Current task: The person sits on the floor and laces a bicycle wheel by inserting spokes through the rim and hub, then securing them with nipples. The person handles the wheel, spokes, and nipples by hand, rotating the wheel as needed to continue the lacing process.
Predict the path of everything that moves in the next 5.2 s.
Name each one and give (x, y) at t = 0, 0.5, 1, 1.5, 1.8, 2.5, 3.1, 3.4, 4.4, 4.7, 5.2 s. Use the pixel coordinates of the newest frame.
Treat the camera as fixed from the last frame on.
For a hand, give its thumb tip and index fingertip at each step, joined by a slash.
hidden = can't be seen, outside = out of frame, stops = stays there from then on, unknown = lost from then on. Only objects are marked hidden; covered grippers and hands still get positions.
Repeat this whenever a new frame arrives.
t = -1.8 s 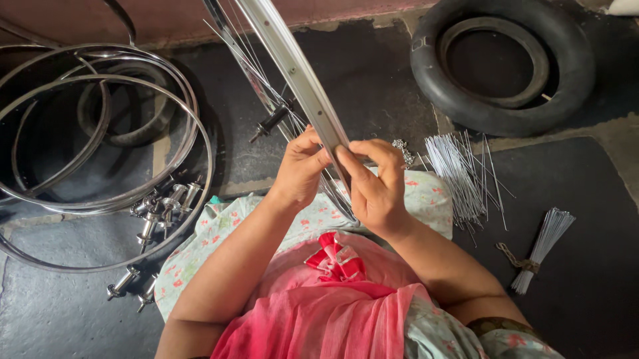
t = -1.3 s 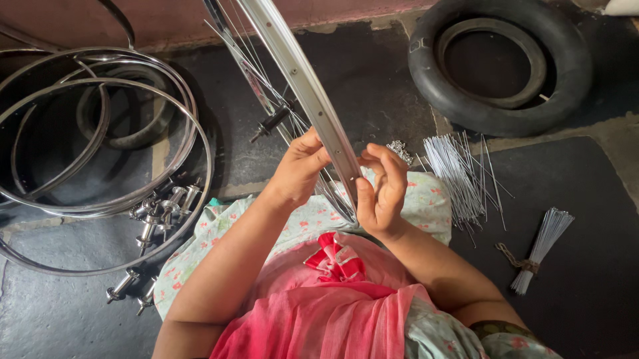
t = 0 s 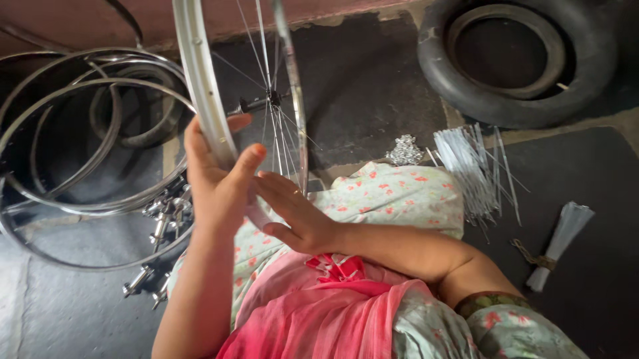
partly laced silver bicycle wheel: (255, 102) (237, 99) (258, 97) (260, 97) (262, 94) (273, 100) (277, 87) (279, 87) (289, 85) (281, 96) (253, 103)
left hand: (245, 155)/(218, 121) (169, 159)/(160, 116) (179, 154)/(174, 112) (184, 153)/(180, 119) (198, 155)/(191, 103) (235, 171)/(232, 137) (255, 169)/(252, 149) (262, 183)/(258, 161) (282, 188)/(254, 163) (273, 148)/(265, 109) (228, 230)/(226, 209)
right hand: (274, 221)/(265, 185) (300, 153)/(286, 141) (316, 150)/(304, 136) (336, 177)/(320, 174) (266, 137)/(253, 127) (264, 88)/(281, 95) (271, 94)/(256, 76) (273, 104)/(256, 93) (286, 92)/(284, 92) (267, 115)/(263, 115) (402, 143)/(399, 131)

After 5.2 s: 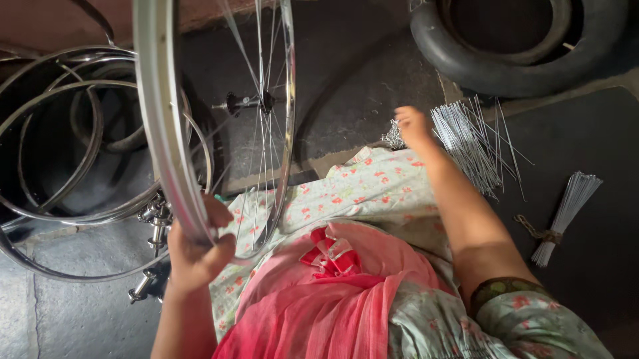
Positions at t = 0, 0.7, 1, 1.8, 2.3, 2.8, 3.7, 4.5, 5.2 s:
partly laced silver bicycle wheel: (235, 102) (216, 68) (222, 67) (261, 77) (286, 97) (287, 93) (294, 88) stops
left hand: (225, 238)/(220, 216) (201, 158)/(188, 125) (205, 159)/(194, 122) (317, 123)/(308, 111) (350, 151)/(360, 142) (345, 142)/(353, 144) (345, 146)/(348, 144) (346, 139)/(351, 139) (344, 131)/(349, 132)
right hand: (399, 121)/(395, 109) (385, 144)/(384, 141) (389, 132)/(389, 132) (344, 191)/(344, 187) (358, 212)/(353, 206) (358, 213)/(356, 206) (348, 213)/(345, 209) (346, 204)/(342, 200) (368, 133)/(366, 127)

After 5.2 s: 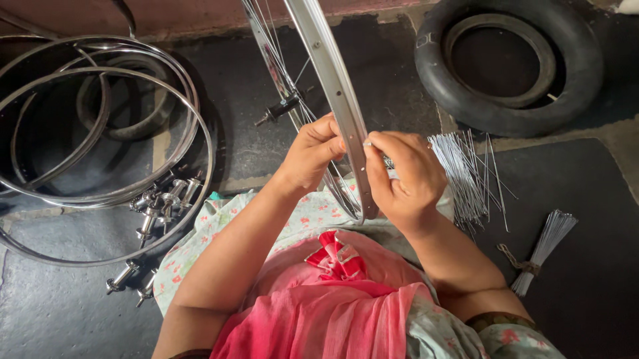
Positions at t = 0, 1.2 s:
small silver spoke nipple: (367, 144) (349, 130)
left hand: (348, 143)/(351, 145) (337, 130)/(344, 130)
right hand: (371, 145)/(372, 138) (351, 137)/(347, 127)

